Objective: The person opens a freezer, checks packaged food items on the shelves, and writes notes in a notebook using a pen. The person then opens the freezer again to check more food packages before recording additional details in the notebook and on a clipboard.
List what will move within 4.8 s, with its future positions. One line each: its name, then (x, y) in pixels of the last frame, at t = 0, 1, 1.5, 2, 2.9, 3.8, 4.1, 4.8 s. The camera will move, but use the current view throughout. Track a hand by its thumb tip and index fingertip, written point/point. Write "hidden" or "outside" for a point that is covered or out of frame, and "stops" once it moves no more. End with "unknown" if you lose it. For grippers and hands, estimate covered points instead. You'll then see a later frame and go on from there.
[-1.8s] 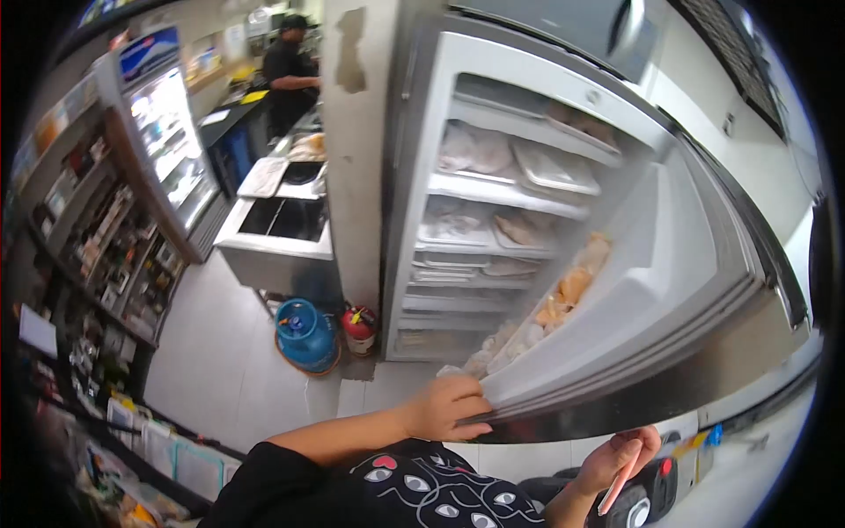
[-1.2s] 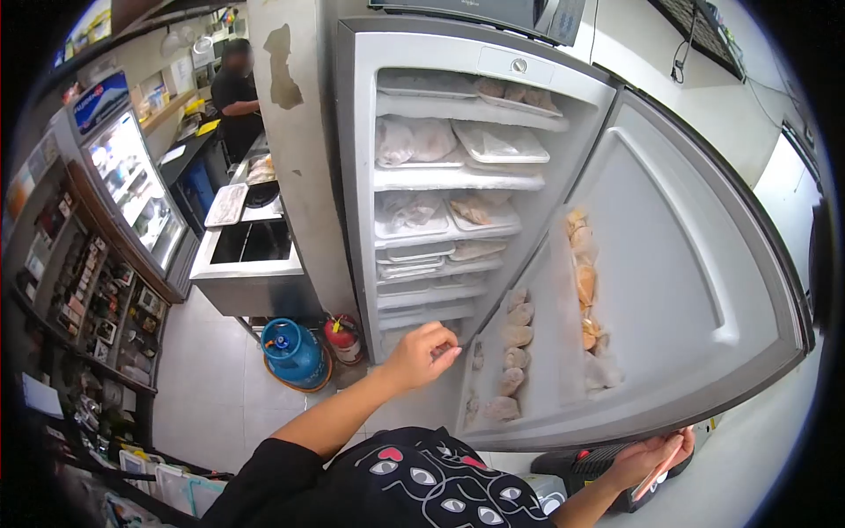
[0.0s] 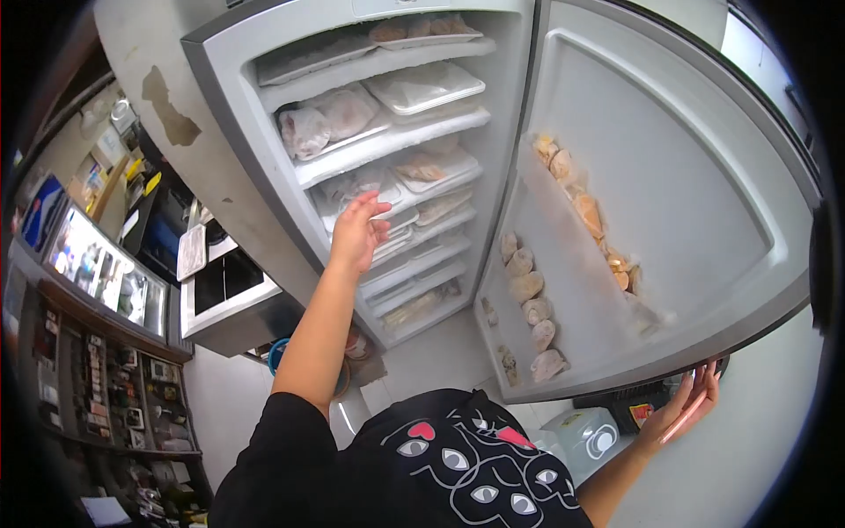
freezer door: (640, 211) (620, 191) (637, 197) (671, 204) (675, 221) (660, 205) (645, 183) (637, 176)
pink pen: (684, 416) (670, 414) (667, 418) (671, 426) (653, 431) (670, 422) (683, 411) (699, 392)
white tray of bagged meat: (341, 120) (341, 120) (346, 117) (341, 115) (337, 115) (348, 128) (349, 129) (369, 150)
plastic bag of frozen meat: (304, 132) (304, 132) (304, 132) (304, 132) (304, 132) (311, 144) (311, 145) (328, 178)
left hand: (373, 203)/(375, 194) (364, 170)/(364, 161) (345, 149)/(344, 152) (352, 139)/(351, 140) (336, 155)/(331, 156) (359, 155)/(357, 160) (351, 153)/(350, 158) (371, 191)/(373, 192)
right hand: (694, 380)/(709, 372) (679, 383)/(698, 374) (680, 385)/(698, 375) (684, 389)/(700, 381) (661, 397)/(676, 394) (675, 394)/(693, 386) (689, 385)/(700, 377) (698, 373)/(705, 365)

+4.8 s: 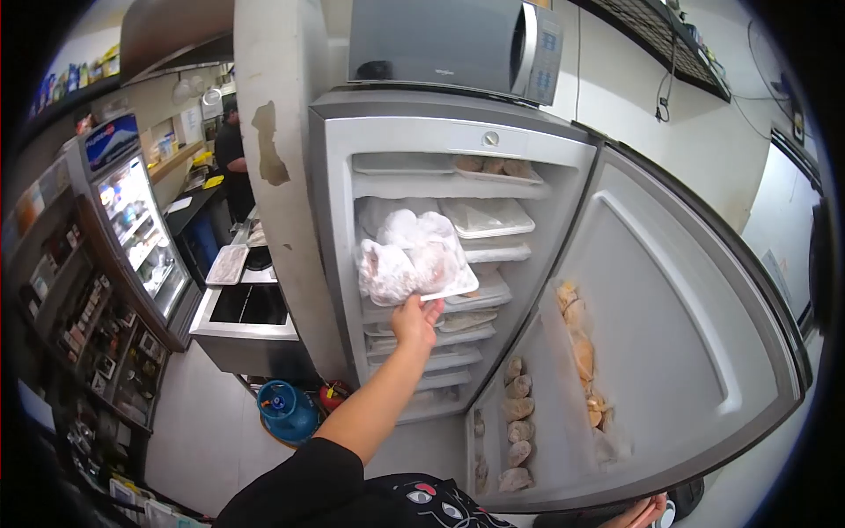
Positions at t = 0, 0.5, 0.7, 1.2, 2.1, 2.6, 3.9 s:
pink pen: (646, 515) (655, 506) (647, 510) (634, 526) (631, 526) outside outside
white tray of bagged meat: (424, 257) (417, 267) (417, 274) (417, 272) (412, 227) stops
plastic bag of frozen meat: (387, 272) (377, 284) (375, 292) (376, 288) (377, 224) (377, 224) (386, 258)
left hand: (416, 293)/(416, 294) (409, 306)/(408, 306) (407, 315)/(406, 315) (406, 312)/(406, 306) (392, 251)/(400, 220) (374, 244)/(395, 220) (379, 287)/(391, 269)

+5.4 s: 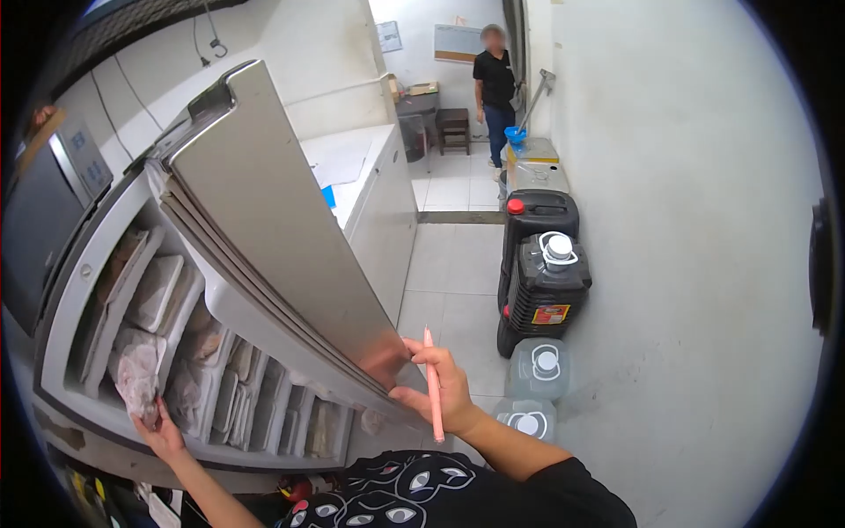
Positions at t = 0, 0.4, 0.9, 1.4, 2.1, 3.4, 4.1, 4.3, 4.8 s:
freezer door: (288, 231) (275, 279) (282, 260) (298, 255) (285, 266) (252, 302) (252, 306) (258, 305) (232, 285)
pink pen: (433, 385) (427, 392) (448, 379) (443, 371) (438, 369) (393, 356) (390, 359) (390, 362) (391, 368)
plastic bag of frozen meat: (139, 389) (151, 382) (149, 389) (153, 398) (138, 404) (149, 412) stops
left hand: (131, 414)/(138, 400) (150, 418)/(149, 398) (155, 425)/(149, 411) (146, 422)/(151, 408) (133, 428)/(135, 411) (140, 438)/(146, 409) unknown
right hand: (392, 395)/(415, 361) (382, 402)/(406, 356) (408, 376)/(425, 340) (396, 381)/(425, 341) (394, 368)/(419, 334) (370, 320)/(379, 303) (363, 320)/(378, 306) stops

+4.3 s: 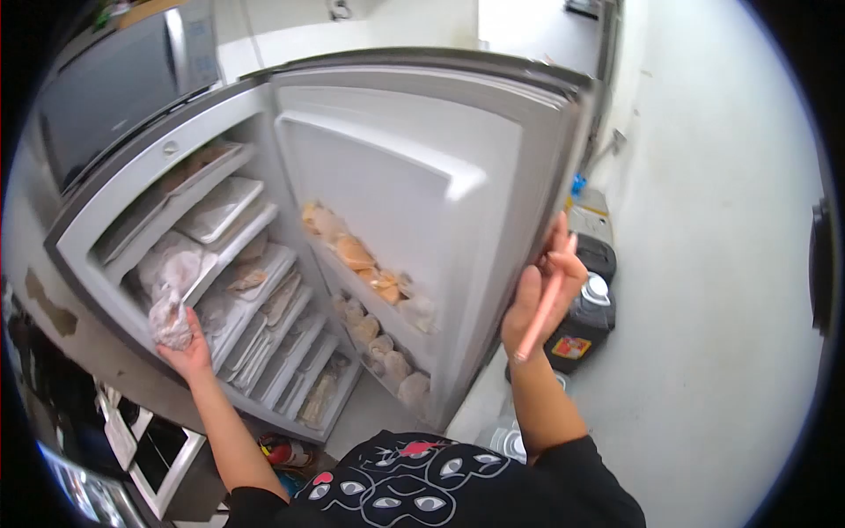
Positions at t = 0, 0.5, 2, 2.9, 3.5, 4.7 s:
freezer door: (436, 231) (400, 208) (443, 215) (453, 219) (445, 218) (433, 224)
pink pen: (547, 301) (545, 306) (551, 304) (549, 306) (544, 315) (538, 320)
plastic bag of frozen meat: (169, 318) (169, 317) (155, 299) (148, 294) stops
left hand: (154, 340)/(166, 312) (156, 345)/(163, 316) (150, 314)/(155, 290) (141, 315)/(158, 284) (152, 308)/(163, 289) (175, 298)/(144, 281)
right hand: (534, 268)/(553, 257) (538, 268)/(552, 256) (538, 277)/(553, 265) (528, 280)/(549, 271) (525, 290)/(544, 280) (521, 292)/(540, 283)

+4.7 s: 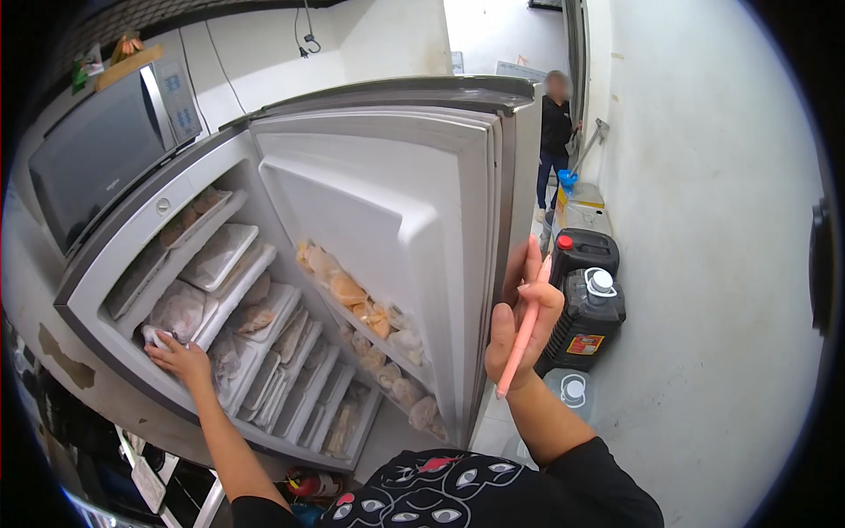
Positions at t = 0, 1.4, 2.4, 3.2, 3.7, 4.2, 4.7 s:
freezer door: (409, 251) (413, 247) (418, 244) (420, 241) (419, 240) (425, 239) (418, 237)
pink pen: (526, 329) (516, 341) (518, 337) (519, 337) stops
left hand: (186, 345)/(155, 332) (171, 346)/(160, 318) (171, 353)/(161, 320) (170, 347)/(161, 320) (170, 348)/(160, 321) (169, 353)/(154, 324) (177, 348)/(162, 324)
right hand: (505, 304)/(522, 293) (487, 326)/(510, 312) (488, 317)/(515, 302) (486, 320)/(515, 307) (484, 321)/(514, 306) (481, 325)/(511, 310) (477, 326)/(507, 312)

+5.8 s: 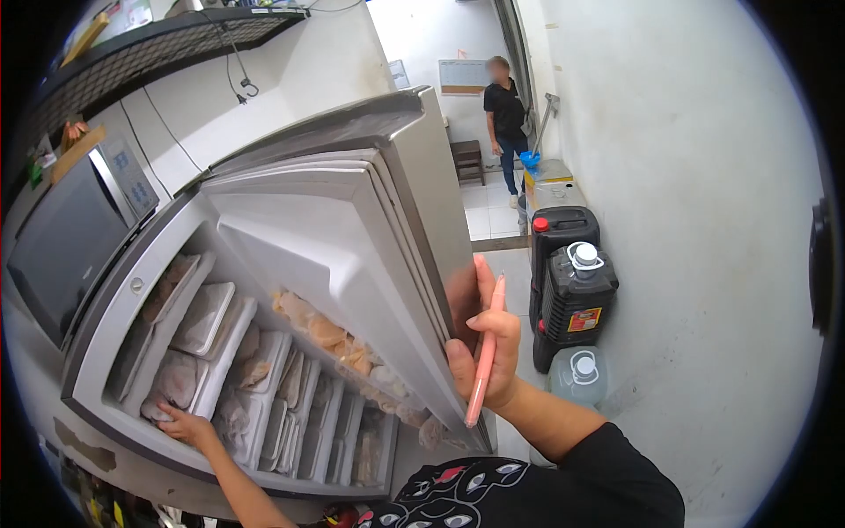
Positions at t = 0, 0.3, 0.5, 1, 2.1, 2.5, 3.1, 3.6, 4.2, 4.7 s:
freezer door: (363, 264) (365, 263) (365, 266) (367, 263) (361, 298) (327, 284) (333, 280) (307, 318) (211, 381) (189, 371)
pink pen: (486, 351) (489, 350) (486, 351) (486, 352) (483, 357) (480, 372) (493, 391) (455, 452) (365, 497) (393, 452)
left hand: (178, 418)/(156, 403) (179, 420)/(157, 405) (178, 419)/(156, 407) (198, 415)/(167, 414) (205, 417)/(167, 411) (206, 420)/(167, 413) (243, 447)/(216, 430) (269, 481)/(251, 470) (315, 501)/(298, 494) (320, 513)/(310, 512)
right hand: (449, 341)/(474, 321) (450, 342)/(475, 322) (449, 341)/(473, 324) (453, 343)/(473, 326) (451, 345)/(473, 326) (457, 349)/(472, 326) (464, 398)/(477, 367) (424, 458)/(434, 438) (343, 508)/(329, 497) (374, 454)/(364, 439)

